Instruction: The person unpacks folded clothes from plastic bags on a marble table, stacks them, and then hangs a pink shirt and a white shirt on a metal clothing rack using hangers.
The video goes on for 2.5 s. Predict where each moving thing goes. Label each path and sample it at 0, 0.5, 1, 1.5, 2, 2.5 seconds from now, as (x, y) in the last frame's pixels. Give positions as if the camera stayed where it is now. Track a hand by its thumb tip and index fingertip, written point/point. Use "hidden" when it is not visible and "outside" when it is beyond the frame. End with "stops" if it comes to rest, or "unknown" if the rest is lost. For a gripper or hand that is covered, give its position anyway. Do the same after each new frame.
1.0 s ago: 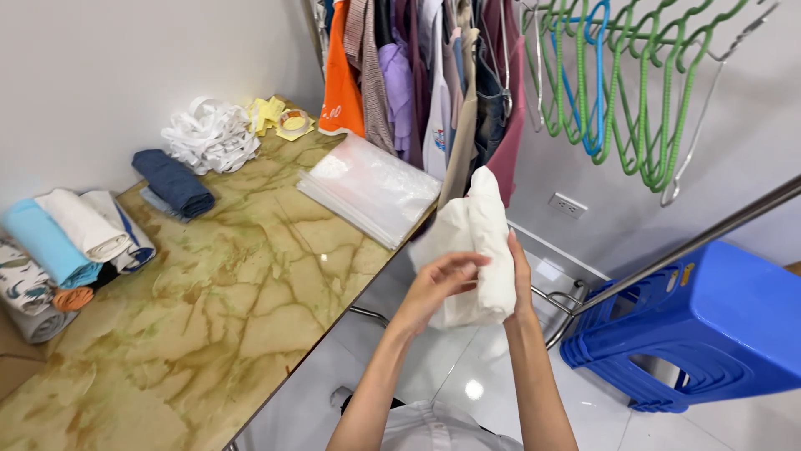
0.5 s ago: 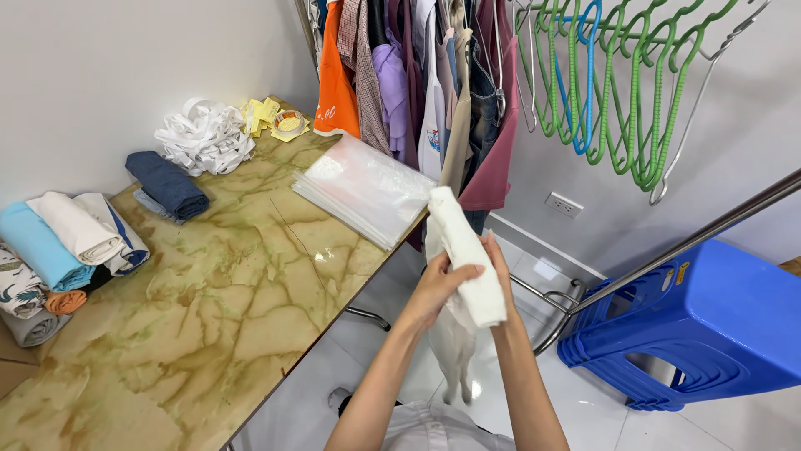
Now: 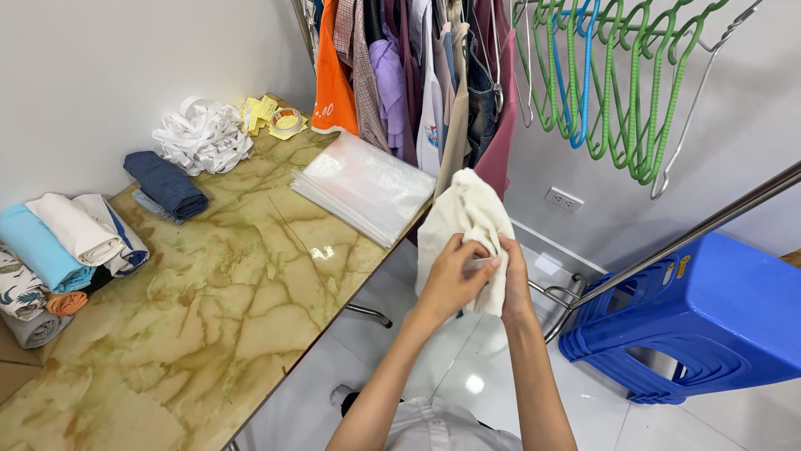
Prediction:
white printed T-shirt: (466, 238) (461, 259) (449, 270) (448, 261) (463, 249) (427, 236)
left hand: (496, 266)/(488, 261) (474, 253)/(463, 248) (454, 260)/(451, 228) (380, 223)/(387, 225) (412, 171)/(418, 177) (432, 168)/(437, 173)
right hand: (498, 231)/(478, 231) (476, 245)/(458, 250) (451, 246)/(453, 235) (533, 225)/(535, 225) (556, 167)/(555, 173) (550, 108)/(565, 82)

